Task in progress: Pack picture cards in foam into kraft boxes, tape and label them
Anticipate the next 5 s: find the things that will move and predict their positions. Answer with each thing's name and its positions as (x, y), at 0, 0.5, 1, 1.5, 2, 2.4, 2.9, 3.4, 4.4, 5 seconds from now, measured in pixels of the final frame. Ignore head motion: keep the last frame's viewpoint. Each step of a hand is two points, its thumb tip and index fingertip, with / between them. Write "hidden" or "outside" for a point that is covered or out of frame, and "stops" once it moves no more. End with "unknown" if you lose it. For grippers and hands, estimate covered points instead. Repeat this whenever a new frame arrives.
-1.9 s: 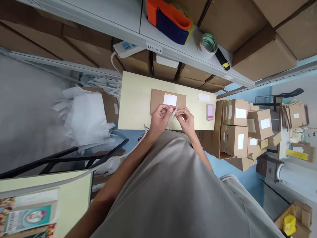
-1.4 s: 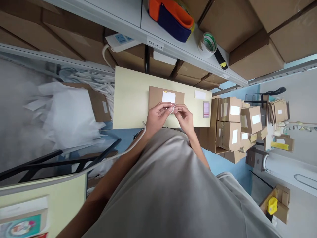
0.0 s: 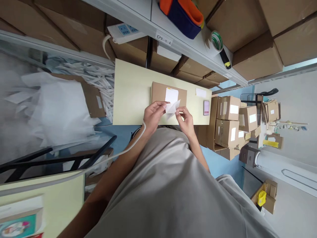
white shipping label: (173, 107) (150, 103) (89, 86) (174, 94) (191, 99) (198, 101) (199, 100) (196, 98) (194, 82) (199, 94)
white label backing paper: (169, 108) (66, 103) hidden hidden hidden hidden hidden hidden hidden hidden
left hand: (167, 104)/(164, 106) (33, 111)/(56, 113) (93, 109)/(92, 104) (171, 107)/(168, 107) (195, 109)/(193, 108) (203, 110)/(199, 110) (203, 109)/(201, 109) (202, 107)/(200, 108) (199, 100)/(194, 98) (194, 102)/(189, 101)
right hand: (175, 111)/(175, 113) (151, 102)/(157, 106) (102, 70)/(106, 78) (174, 109)/(168, 104) (191, 110)/(187, 108) (196, 112)/(193, 111) (200, 110)/(194, 108) (198, 107)/(193, 106) (203, 103)/(192, 105) (200, 99)/(202, 107)

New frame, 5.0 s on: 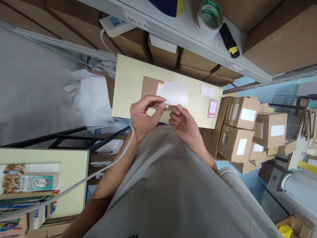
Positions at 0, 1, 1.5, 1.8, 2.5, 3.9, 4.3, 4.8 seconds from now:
white shipping label: (175, 93) (166, 97) (146, 118) (144, 122) (165, 94) stops
left hand: (166, 104)/(162, 101) (157, 100)/(153, 96) (160, 102)/(157, 97) (155, 104)/(155, 100) (158, 96)/(158, 100) (156, 98)/(157, 100) (157, 98)/(157, 101) (154, 96)/(155, 99)
right hand: (174, 100)/(179, 110) (182, 98)/(174, 107) (158, 122)/(164, 121) (157, 127)/(163, 126) (172, 96)/(171, 101) (170, 100)/(171, 99) (156, 109)/(161, 97) (148, 111)/(155, 98)

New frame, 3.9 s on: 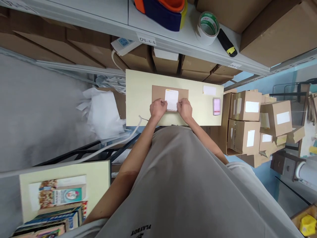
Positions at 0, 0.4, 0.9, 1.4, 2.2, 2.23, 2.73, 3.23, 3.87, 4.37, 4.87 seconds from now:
white shipping label: (171, 100) (172, 99) (172, 99) (172, 101) (174, 103) (174, 103) (188, 103) (231, 116) (300, 138) (275, 152) (267, 145)
small taped kraft box: (170, 99) (170, 99) (170, 99) (170, 99) (172, 104) (172, 104) (184, 111) (199, 124) (297, 143) (274, 155) (268, 147)
left hand: (165, 102)/(166, 104) (165, 102)/(166, 105) (163, 101)/(163, 103) (164, 106)/(164, 103) (153, 108)/(151, 104) (153, 109)/(149, 104) (165, 109)/(165, 101) (189, 117)/(190, 113) (291, 151)/(308, 147) (269, 148)/(264, 143) (265, 130)/(269, 125)
right hand: (177, 103)/(177, 101) (166, 113)/(169, 101) (159, 115)/(163, 103) (169, 105)/(174, 95) (185, 116)/(195, 112) (186, 116)/(195, 113) (204, 119)/(206, 116) (212, 129)/(206, 129) (285, 161)/(275, 154) (273, 170)/(266, 168) unknown

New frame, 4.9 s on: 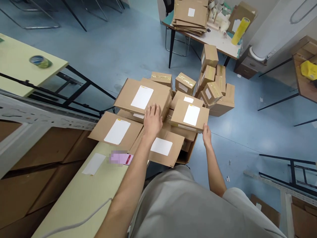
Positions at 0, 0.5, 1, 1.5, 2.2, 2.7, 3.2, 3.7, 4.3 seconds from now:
white shipping label: (187, 116) (178, 119) (180, 116) stops
small taped kraft box: (187, 119) (178, 120) stops
large labelled kraft box: (143, 99) (137, 105) stops
left hand: (161, 116)/(159, 105) (154, 122)/(153, 112) (147, 158)/(137, 146) outside outside outside outside outside outside

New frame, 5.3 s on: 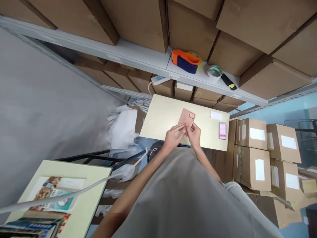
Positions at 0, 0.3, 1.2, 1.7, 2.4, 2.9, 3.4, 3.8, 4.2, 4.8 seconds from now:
pink picture card pack: (186, 120) (188, 122) (183, 126) (185, 129) (179, 126) (181, 128) (186, 126) (187, 126) (190, 125) (185, 128)
left hand: (185, 129)/(185, 124) (180, 125)/(181, 126) (176, 131)/(175, 128) (177, 135)/(176, 135) (183, 139)/(184, 135) (177, 134)/(176, 133) (186, 138)/(185, 131) (181, 131)/(181, 131) (186, 133)/(185, 131) (178, 130)/(178, 126)
right hand: (184, 123)/(184, 123) (191, 123)/(188, 123) (189, 130)/(186, 134) (189, 132)/(188, 138) (185, 131)/(185, 129) (190, 130)/(189, 129) (187, 130)/(185, 131) (190, 128)/(188, 131) (186, 129)/(187, 126) (188, 131)/(188, 128)

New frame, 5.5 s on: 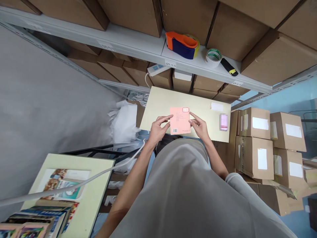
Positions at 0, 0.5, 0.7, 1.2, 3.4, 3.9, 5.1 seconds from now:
pink picture card pack: (180, 120) (181, 120) (182, 115) (171, 116) (158, 99) stops
white foam sheet: (125, 124) (125, 124) (125, 124) (125, 124) (113, 121) (93, 115) (167, 108)
left hand: (170, 121)/(172, 116) (179, 124)/(181, 115) (182, 127)/(181, 111) (164, 120)/(163, 121) (118, 133)/(119, 133) (96, 132)/(99, 133) (181, 113)/(182, 116)
right hand: (189, 119)/(187, 114) (186, 120)/(180, 117) (187, 117)/(177, 118) (169, 114)/(172, 120) (115, 132)/(119, 134) (96, 123)/(105, 119) (181, 117)/(185, 115)

